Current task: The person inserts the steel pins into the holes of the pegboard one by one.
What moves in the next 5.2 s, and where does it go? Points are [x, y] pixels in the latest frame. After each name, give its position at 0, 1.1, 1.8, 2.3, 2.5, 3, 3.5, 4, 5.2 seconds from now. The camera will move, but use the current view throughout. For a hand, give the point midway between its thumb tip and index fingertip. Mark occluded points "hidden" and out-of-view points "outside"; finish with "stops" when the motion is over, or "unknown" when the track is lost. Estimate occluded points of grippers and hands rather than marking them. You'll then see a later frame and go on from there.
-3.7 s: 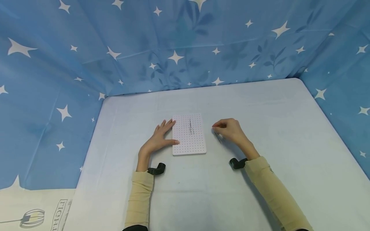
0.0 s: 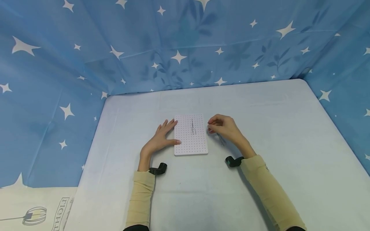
thin steel pin: [208, 127] [199, 128] [196, 128] stops
right hand: [211, 126] [203, 125] [199, 125] [198, 125] [198, 126] [198, 128] [198, 128] [202, 128] [216, 129]

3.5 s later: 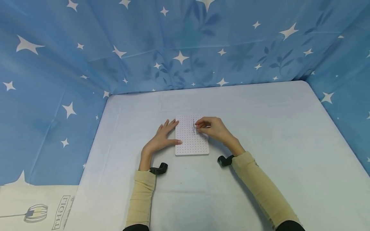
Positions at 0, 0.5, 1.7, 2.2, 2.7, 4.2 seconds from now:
right hand: [199, 128] [203, 129] [217, 130] [223, 131] [225, 136] [226, 138]

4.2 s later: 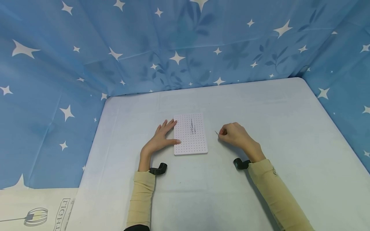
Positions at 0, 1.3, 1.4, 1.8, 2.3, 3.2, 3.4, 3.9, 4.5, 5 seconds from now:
thin steel pin: [217, 133] [217, 131] [217, 131] [215, 130] [210, 129] [204, 127] [202, 126] [197, 126] [195, 126] [194, 127]
right hand: [224, 136] [222, 132] [221, 132] [218, 131] [214, 128] [209, 124] [207, 123] [202, 122] [200, 123] [197, 125]

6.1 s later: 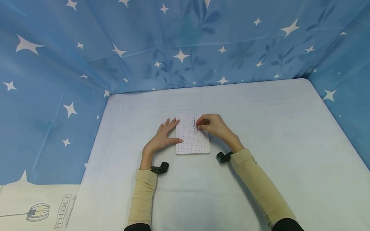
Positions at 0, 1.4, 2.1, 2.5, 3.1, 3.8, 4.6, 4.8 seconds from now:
right hand: [200, 127] [215, 128] [219, 130] [222, 131] [226, 135] [227, 138] stops

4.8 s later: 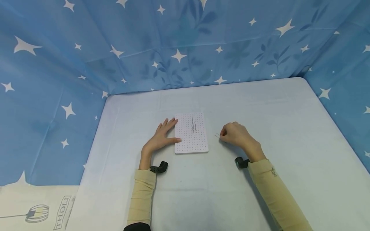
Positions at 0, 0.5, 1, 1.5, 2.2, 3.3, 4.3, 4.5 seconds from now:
thin steel pin: [219, 135] [219, 135] [218, 133] [218, 133] [215, 130] [209, 121] [202, 121] [200, 121]
right hand: [225, 137] [224, 136] [223, 134] [223, 134] [220, 129] [211, 121] [205, 119] [204, 119]

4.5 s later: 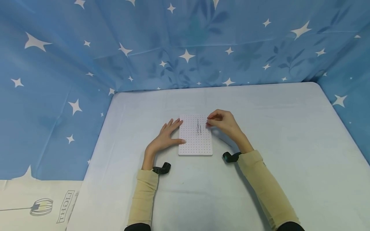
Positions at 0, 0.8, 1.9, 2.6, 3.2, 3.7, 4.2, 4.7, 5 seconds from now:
right hand: [210, 121] [205, 121] [204, 125] [204, 126] [211, 126] [216, 129] [221, 132] [225, 134] [229, 135]

